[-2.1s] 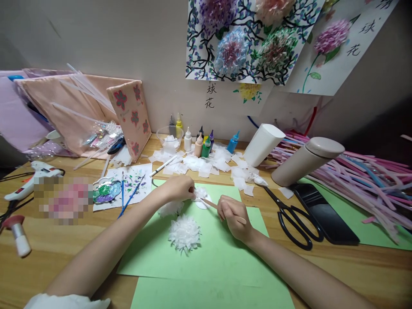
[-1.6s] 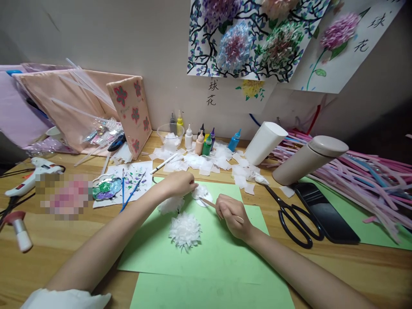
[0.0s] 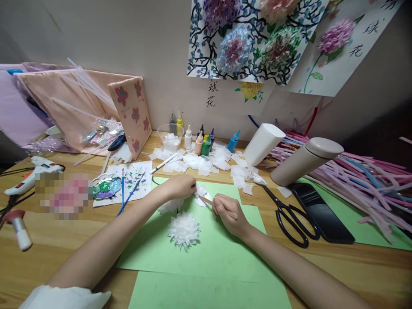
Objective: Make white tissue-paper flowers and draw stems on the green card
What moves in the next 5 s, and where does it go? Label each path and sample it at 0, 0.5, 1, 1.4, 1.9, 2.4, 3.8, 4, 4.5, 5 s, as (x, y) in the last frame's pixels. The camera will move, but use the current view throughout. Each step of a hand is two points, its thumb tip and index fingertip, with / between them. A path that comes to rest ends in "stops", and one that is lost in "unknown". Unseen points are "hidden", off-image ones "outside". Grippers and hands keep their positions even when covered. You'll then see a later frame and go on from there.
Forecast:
thin wooden stick: (216, 206) (216, 206) (221, 209) (223, 210) (223, 209) (223, 209) (220, 208) (222, 213) (216, 209) (216, 208)
white tissue-paper square: hidden hidden hidden hidden (180, 168) (173, 164) (197, 194) stops
left hand: (196, 188)/(191, 193) (194, 188)/(191, 194) (182, 175)/(185, 177) (179, 171)/(185, 171) (177, 165)/(183, 165) (167, 160)/(171, 161) (193, 192)/(200, 193) (193, 191)/(199, 193) (192, 190)/(198, 192) (192, 191)/(195, 190)
right hand: (216, 199)/(220, 215) (216, 199)/(219, 215) (223, 203)/(226, 220) (224, 204)/(226, 220) (224, 203)/(226, 220) (224, 203)/(227, 220) (222, 202)/(224, 219) (225, 208)/(226, 224) (215, 206)/(219, 220) (213, 203)/(218, 217)

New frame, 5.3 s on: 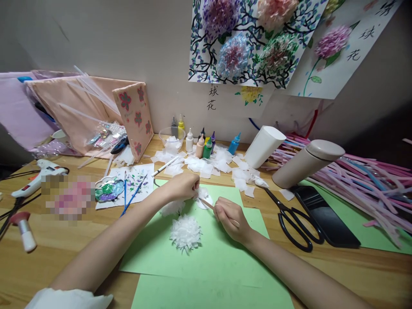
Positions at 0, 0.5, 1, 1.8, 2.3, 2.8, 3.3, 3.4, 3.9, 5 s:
thin wooden stick: (218, 211) (217, 209) (221, 210) (223, 212) (225, 215) (223, 213) (222, 212) (222, 212) (228, 213) (219, 212)
white tissue-paper square: hidden hidden hidden hidden (184, 168) (190, 170) (193, 185) (192, 193) (201, 197) (196, 194)
left hand: (193, 193)/(196, 191) (196, 188)/(197, 185) (178, 174)/(177, 169) (175, 172)/(173, 172) (187, 173)/(183, 172) (191, 173)/(186, 176) (189, 187)/(187, 185) (187, 192)/(186, 188) (194, 205)/(195, 205) (190, 201)/(192, 189)
right hand: (216, 206)/(221, 220) (218, 202)/(221, 217) (222, 204)/(223, 220) (226, 206)/(227, 223) (227, 208)/(228, 225) (224, 207)/(227, 224) (222, 204)/(225, 221) (224, 206)/(226, 223) (230, 206)/(230, 224) (218, 208)/(222, 222)

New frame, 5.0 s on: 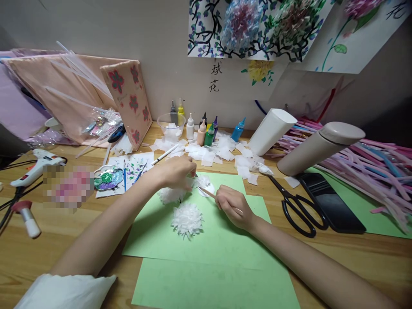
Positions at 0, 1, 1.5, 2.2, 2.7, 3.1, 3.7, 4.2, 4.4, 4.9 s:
thin wooden stick: (220, 200) (230, 201) (220, 201) (220, 201) (219, 197) (220, 197) (226, 204) (228, 202) stops
left hand: (191, 189)/(193, 177) (200, 184)/(199, 185) (197, 181)/(198, 185) (191, 189)/(190, 187) (191, 190)/(192, 187) (189, 187)/(192, 187) (188, 183)/(191, 184) (178, 165)/(178, 160) (178, 164)/(175, 158) (168, 157)/(170, 158)
right hand: (219, 196)/(224, 209) (231, 193)/(232, 211) (220, 198)/(225, 211) (220, 196)/(225, 211) (218, 190)/(223, 207) (217, 191)/(223, 207) (225, 199)/(228, 213) (229, 196)/(231, 212) (229, 195)/(231, 211) (230, 191)/(231, 210)

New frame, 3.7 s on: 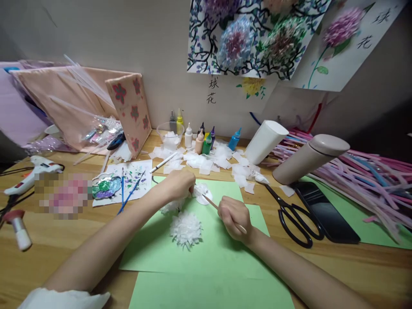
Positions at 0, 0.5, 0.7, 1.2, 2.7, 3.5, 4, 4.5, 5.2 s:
thin wooden stick: (223, 213) (226, 212) (226, 210) (226, 209) (227, 208) (236, 186) (230, 189) (231, 206) (227, 199)
white tissue-paper square: hidden hidden hidden hidden hidden (214, 195) (208, 195) (181, 165) (183, 176)
left hand: (187, 191)/(190, 192) (177, 173)/(177, 167) (176, 172)/(174, 166) (167, 165)/(168, 166) (174, 163)/(173, 164) (212, 185)/(208, 187) (207, 188)/(208, 189) (183, 160)/(180, 161) (183, 169)/(182, 170)
right hand: (222, 208)/(226, 222) (226, 205)/(229, 222) (227, 204)/(229, 220) (228, 200)/(229, 219) (228, 199)/(230, 219) (233, 186)/(225, 190) (219, 196)/(221, 197) (236, 197)/(232, 217) (230, 187)/(228, 207)

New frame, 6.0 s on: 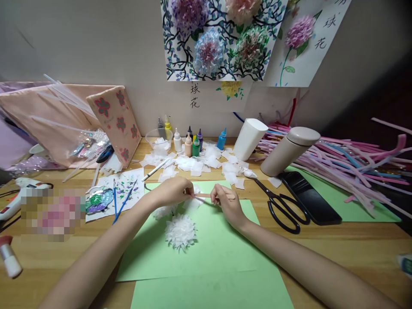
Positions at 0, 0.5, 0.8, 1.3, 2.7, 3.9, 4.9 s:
thin wooden stick: (213, 196) (219, 202) (214, 205) (213, 203) (210, 206) (216, 207) (212, 208)
white tissue-paper square: hidden hidden hidden hidden hidden (163, 177) (185, 190)
left hand: (190, 197)/(193, 199) (189, 193)/(191, 196) (188, 192)/(191, 194) (186, 183)/(185, 186) (174, 184)/(178, 186) (158, 178)/(157, 176) (182, 188)/(179, 188)
right hand: (216, 185)/(213, 202) (223, 192)/(221, 212) (216, 196)/(217, 215) (212, 196)/(213, 212) (210, 197)/(214, 214) (219, 201)/(219, 219) (213, 200)/(215, 219)

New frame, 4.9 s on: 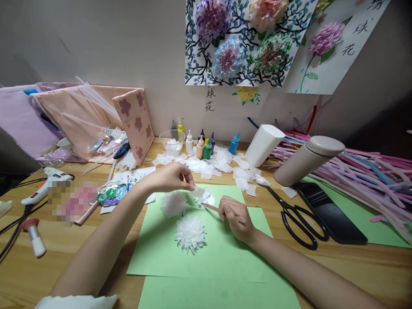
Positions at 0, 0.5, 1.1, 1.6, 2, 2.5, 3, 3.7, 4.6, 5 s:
thin wooden stick: (223, 212) (224, 207) (221, 214) (222, 212) (221, 212) (221, 208) (225, 210) (228, 209) (232, 203) (229, 190)
white tissue-paper square: (198, 191) (201, 199) (200, 197) (198, 195) (198, 194) (198, 194) (198, 194) hidden hidden hidden
white tissue-paper square: hidden hidden hidden hidden hidden hidden hidden hidden (180, 173) (211, 198)
left hand: (194, 189)/(192, 189) (197, 201)/(196, 200) (196, 198)/(196, 197) (191, 195)/(193, 195) (190, 195)/(192, 195) (190, 195)/(192, 195) (191, 194)/(194, 195) (174, 175)/(175, 174) (181, 164)/(180, 168) (208, 193)/(208, 197)
right hand: (226, 204)/(226, 223) (228, 202)/(227, 220) (224, 208)/(225, 225) (222, 205)/(225, 221) (222, 206)/(225, 222) (224, 199)/(225, 218) (228, 201)/(229, 221) (232, 198)/(232, 218) (235, 194)/(232, 211) (222, 197)/(218, 196)

